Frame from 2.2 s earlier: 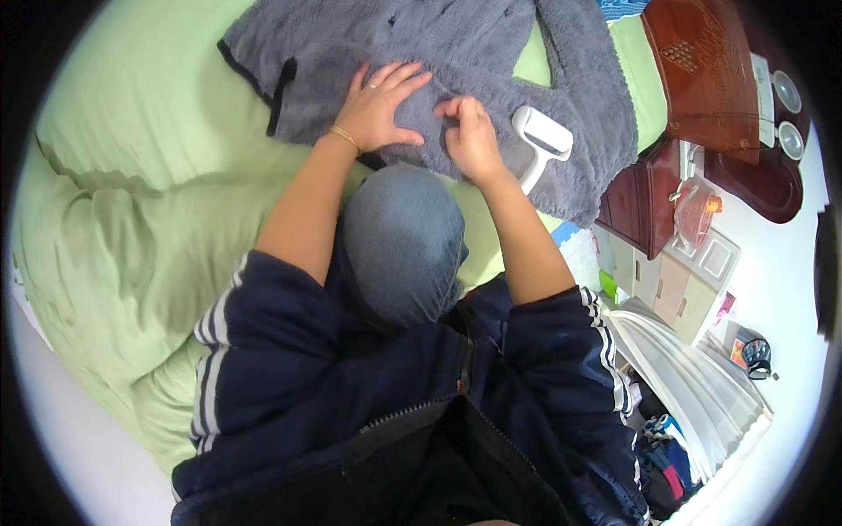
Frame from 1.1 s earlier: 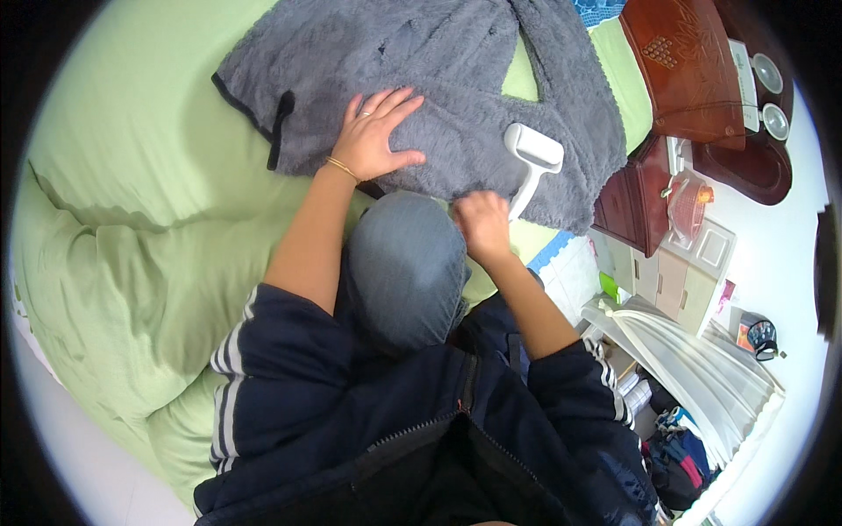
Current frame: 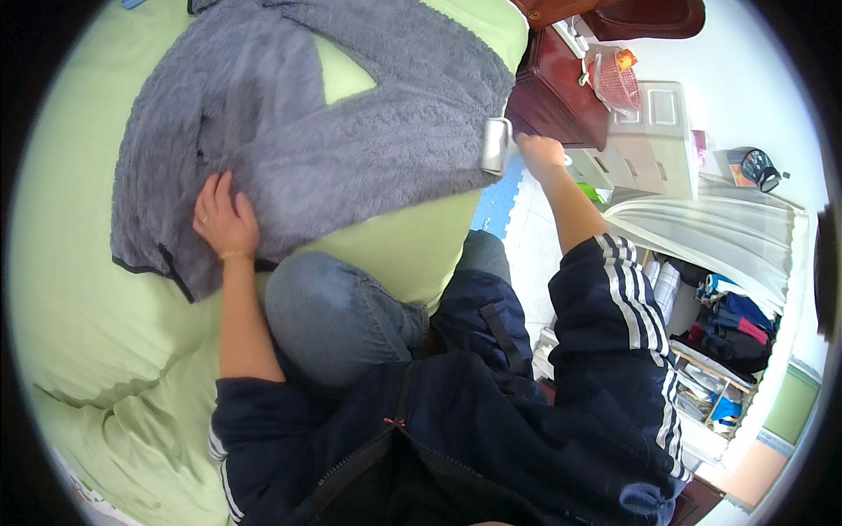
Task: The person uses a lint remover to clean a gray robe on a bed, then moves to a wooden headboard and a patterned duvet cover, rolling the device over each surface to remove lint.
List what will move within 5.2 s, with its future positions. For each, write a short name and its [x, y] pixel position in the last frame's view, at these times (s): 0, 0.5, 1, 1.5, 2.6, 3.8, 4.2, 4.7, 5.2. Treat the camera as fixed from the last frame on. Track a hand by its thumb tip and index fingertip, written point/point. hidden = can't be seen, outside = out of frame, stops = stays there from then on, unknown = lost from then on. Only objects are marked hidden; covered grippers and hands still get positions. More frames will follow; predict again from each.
white lint roller: [500, 146] [396, 51] [536, 126] [278, 186] [468, 233] [451, 224] [448, 218] [445, 219] [439, 220]
gray fleece robe top with black trim: [217, 105] [217, 105] [217, 105] [217, 105] [217, 105] [227, 115] [249, 111] [258, 107] [225, 121]
gray fleece pants: [408, 112] [408, 112] [408, 112] [408, 112] [427, 93] [381, 66] stops
left hand: [242, 193]/[229, 171] [239, 196]/[226, 174] [244, 194]/[230, 174] [186, 249]/[173, 248] outside [420, 228]/[415, 217] [406, 213]/[395, 194] [211, 187]/[210, 159] [150, 267]/[155, 257]
right hand: [529, 150]/[527, 144] [441, 70]/[443, 57] [551, 139]/[561, 138] [328, 190]/[332, 164] [456, 249]/[458, 248] [421, 240]/[427, 235] [428, 240]/[432, 241] stops

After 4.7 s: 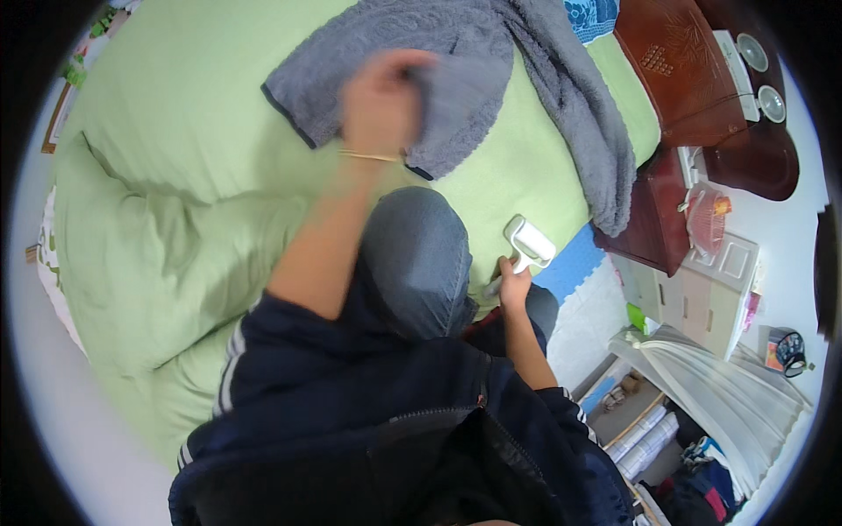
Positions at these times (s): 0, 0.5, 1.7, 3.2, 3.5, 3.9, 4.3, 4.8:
gray fleece robe top with black trim: [441, 72] [398, 70] [393, 57] [400, 80] [398, 71] [402, 69] [407, 76] [393, 57]
left hand: [400, 87]/[415, 69] [275, 123]/[282, 121] outside [281, 156]/[341, 136] [264, 150]/[285, 120] [287, 149]/[280, 140] [413, 168]/[429, 162] [322, 79]/[333, 75]

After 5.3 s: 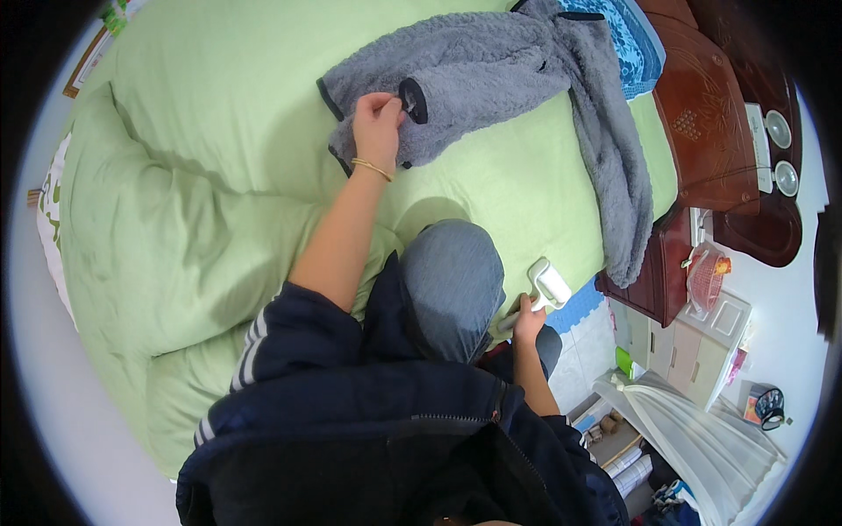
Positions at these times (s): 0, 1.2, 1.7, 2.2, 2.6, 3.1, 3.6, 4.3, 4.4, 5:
gray fleece robe top with black trim: [454, 79] [448, 85] [446, 86] [469, 86] [489, 86] [489, 98] [493, 99] [477, 97] [478, 96] [398, 108]
left hand: [405, 99]/[397, 94] [369, 71]/[419, 79] [410, 90]/[413, 91] [385, 130]/[364, 106] [520, 282]/[544, 252] [375, 62]/[378, 53] [412, 28]/[409, 18] [385, 116]/[390, 115] [393, 118]/[396, 115] [292, 83]/[262, 56]

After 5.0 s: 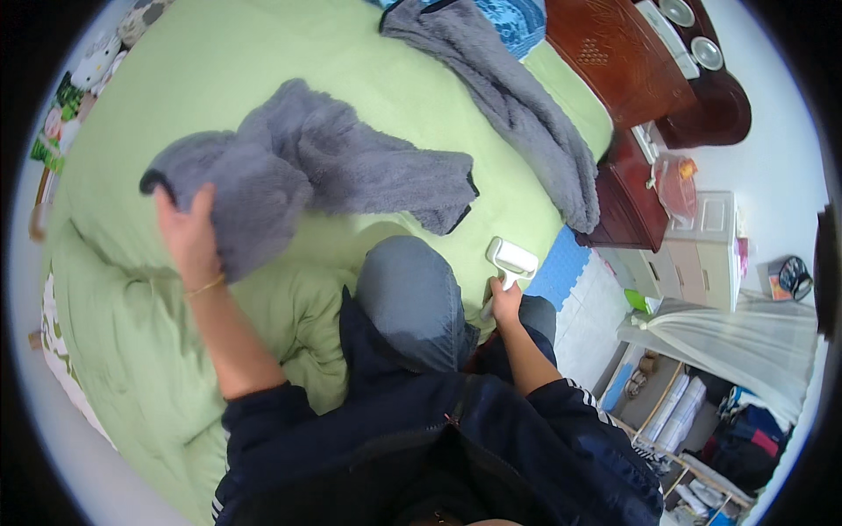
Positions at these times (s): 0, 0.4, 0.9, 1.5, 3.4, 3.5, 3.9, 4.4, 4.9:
white lint roller: [512, 262] [513, 259] [599, 202] [548, 283] hidden hidden hidden [712, 277] [620, 257]
gray fleece robe top with black trim: [303, 164] [364, 155] [365, 153] [352, 161] stops
gray fleece pants: [516, 105] [516, 105] [516, 105] [501, 185] [668, 156] [613, 134] [526, 236] [535, 236] [456, 224]
left hand: [209, 181]/[181, 167] [419, 203]/[409, 159] [421, 204]/[407, 158] [461, 186]/[456, 154] [528, 233]/[516, 229] [519, 171]/[530, 181] [377, 117]/[433, 87] [421, 109]/[448, 93] [360, 132]/[373, 131]
right hand: [494, 279]/[496, 282] [502, 273]/[502, 274] [578, 216]/[580, 209] [522, 298]/[526, 294] unknown

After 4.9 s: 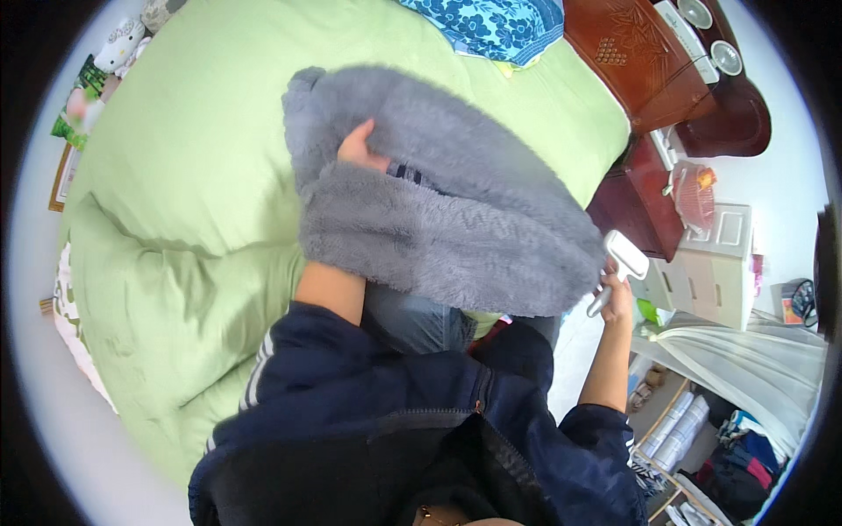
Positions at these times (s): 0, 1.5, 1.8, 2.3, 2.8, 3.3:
white lint roller: [624, 259] [529, 245] [530, 244] [596, 253] [612, 235] [582, 293]
gray fleece pants: [454, 210] [440, 205] [440, 204] [442, 201] [438, 200] [409, 233]
left hand: [368, 122]/[382, 121] [417, 144]/[411, 130] [414, 140]/[411, 134] [367, 87]/[356, 75] [310, 82]/[316, 72] [251, 215]/[252, 199]
right hand: [607, 277]/[610, 257] [513, 269]/[519, 264] [514, 267]/[518, 264] [575, 256]/[580, 252] [583, 247]/[591, 238] [565, 301]/[567, 295]

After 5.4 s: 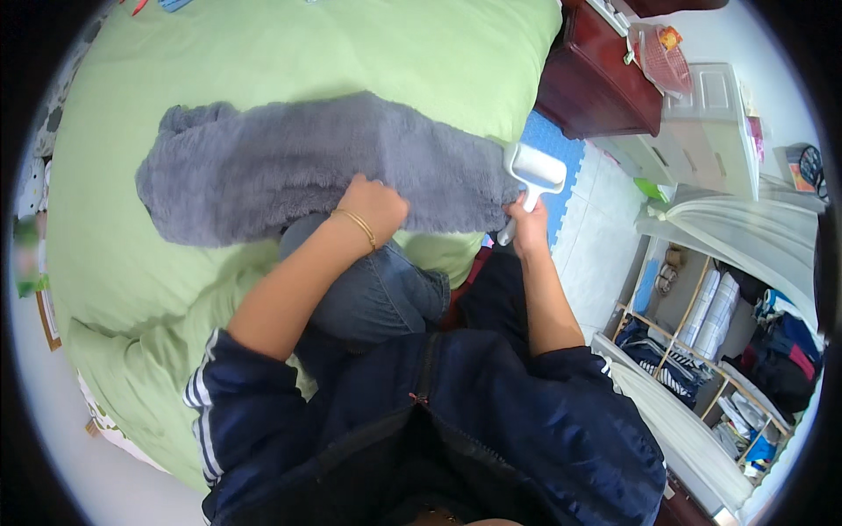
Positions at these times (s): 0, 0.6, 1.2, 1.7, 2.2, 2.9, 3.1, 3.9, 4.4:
white lint roller: [534, 172] [512, 194] [506, 161] [728, 143] [528, 55] [544, 107] [568, 74] outside outside
gray fleece pants: [329, 160] [319, 171] [316, 167] [515, 114] [426, 108] [437, 116] [446, 87] [431, 125] [437, 118]
left hand: [385, 218]/[392, 208] [402, 222]/[410, 194] [409, 216]/[417, 169] [415, 159]/[412, 116] [355, 97]/[334, 83] [381, 112]/[366, 106] [372, 87]/[359, 73] [349, 99]/[319, 92] [349, 96]/[323, 91]
right hand: [506, 205]/[516, 197] [482, 226]/[494, 220] [492, 187]/[491, 172] [707, 148]/[705, 132] [531, 90]/[521, 93] [518, 130]/[529, 128] [553, 99]/[562, 95] outside [553, 3]/[555, 8]

